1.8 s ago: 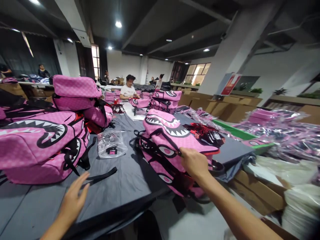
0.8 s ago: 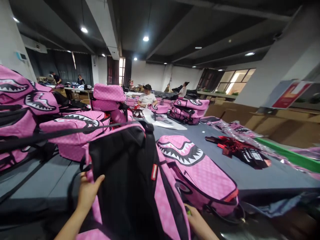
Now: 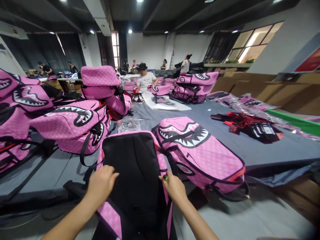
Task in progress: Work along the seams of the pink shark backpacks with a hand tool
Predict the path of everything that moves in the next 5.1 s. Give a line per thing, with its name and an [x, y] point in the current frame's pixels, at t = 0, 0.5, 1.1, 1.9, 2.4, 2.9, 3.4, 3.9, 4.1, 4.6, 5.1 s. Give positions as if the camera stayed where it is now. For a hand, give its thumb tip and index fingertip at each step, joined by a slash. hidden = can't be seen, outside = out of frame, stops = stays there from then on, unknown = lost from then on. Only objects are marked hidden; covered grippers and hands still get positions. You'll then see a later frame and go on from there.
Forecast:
pink shark backpack: [134, 180] [131, 178] [129, 172] [126, 162] [127, 159] [127, 158] [126, 154] [127, 153] [128, 154] stops
green hand tool: [166, 178] [162, 177] [180, 173] [165, 165] [164, 163] [164, 163] [163, 161] [162, 163] [162, 164] [164, 163] [163, 161]
left hand: [117, 172]/[115, 169] [156, 167]/[150, 160] [150, 171]/[148, 160] [150, 165]/[146, 161] [149, 163]/[146, 163] [148, 162]/[146, 165] [147, 161]/[146, 165] [147, 161]/[146, 166] [147, 161]/[146, 165] stops
right hand: [163, 176]/[166, 176] [162, 176]/[163, 176] [169, 165]/[166, 167] [157, 160]/[158, 163] [155, 159]/[156, 162] [155, 158]/[156, 162] [154, 157]/[156, 162] [155, 158]/[156, 162] [155, 158]/[156, 162] [155, 159]/[157, 163] [155, 155]/[157, 161]

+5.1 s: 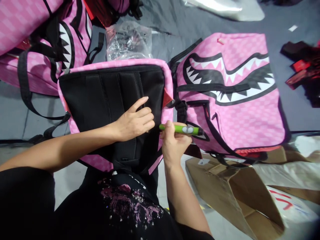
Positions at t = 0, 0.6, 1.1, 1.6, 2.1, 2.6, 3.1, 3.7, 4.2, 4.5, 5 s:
pink shark backpack: [118, 113] [117, 138] [115, 161] [142, 185] [143, 162] [147, 163] [144, 157] [143, 148] [140, 145] stops
green hand tool: [180, 129] [178, 129] [250, 179] [179, 169] [155, 177] [173, 165] [172, 139] [164, 109] [190, 135] [173, 125] [172, 129]
left hand: [151, 125]/[146, 124] [153, 128]/[147, 124] [157, 157]/[148, 149] [147, 132]/[153, 123] [143, 118]/[161, 88] [146, 124]/[174, 96] [151, 112]/[170, 90] [151, 112]/[168, 87] [154, 109]/[174, 86] [154, 107]/[171, 87] [154, 107]/[169, 88]
right hand: [170, 119]/[167, 126] [170, 120]/[164, 129] [228, 165]/[210, 150] [163, 150]/[168, 149] [150, 157]/[149, 157] [160, 155]/[168, 140] [165, 138]/[160, 129] [159, 118]/[164, 98] [174, 129]/[179, 114] [165, 129]/[159, 122] [166, 130]/[155, 125]

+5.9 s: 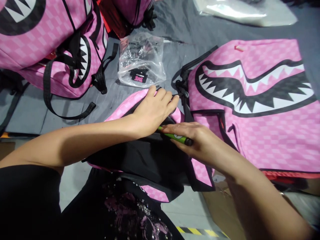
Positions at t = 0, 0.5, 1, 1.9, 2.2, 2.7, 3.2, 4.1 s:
pink shark backpack: [147, 148] [149, 148] [148, 147] [149, 149] [152, 152] [159, 164] [160, 165] [148, 156]
green hand tool: [175, 136] [180, 137] [176, 137] [178, 139] [177, 138] [163, 143] [163, 144] [156, 132]
left hand: [162, 114]/[180, 96] [162, 114]/[180, 97] [163, 112]/[179, 97] [163, 113]/[178, 97] [151, 122]/[180, 98] [136, 123]/[173, 96] [135, 116]/[161, 82] [136, 113]/[156, 85]
right hand: [172, 137]/[159, 132] [174, 138]/[161, 131] [171, 138]/[162, 130] [170, 138]/[163, 130] [172, 140]/[164, 131] [156, 144]/[149, 134] [159, 142]/[153, 133] [150, 132]/[149, 124]

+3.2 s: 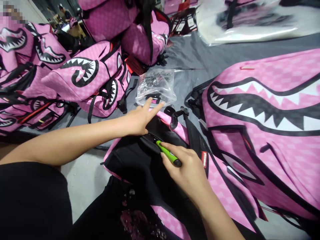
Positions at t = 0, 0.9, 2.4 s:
pink shark backpack: [167, 177] [155, 166] [159, 162]
green hand tool: [168, 153] [161, 142] [168, 143]
right hand: [163, 151]/[159, 143] [156, 142]/[156, 135] [162, 142]/[159, 136]

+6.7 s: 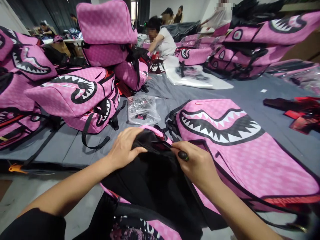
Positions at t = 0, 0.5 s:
green hand tool: [182, 155] [158, 160]
left hand: [146, 151]/[144, 133] [134, 157]/[132, 138]
right hand: [173, 150]/[168, 149] [165, 155]/[157, 156]

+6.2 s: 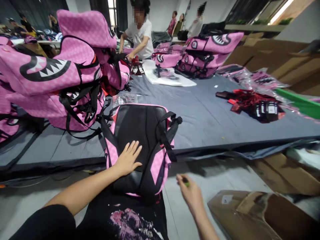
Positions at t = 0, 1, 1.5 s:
green hand tool: [186, 181] [173, 154] [170, 154]
left hand: [144, 163]/[144, 146] [168, 140]/[164, 134] [161, 128]/[154, 122]
right hand: [178, 172]/[176, 175] [166, 156]/[170, 148] [162, 154]/[169, 149]

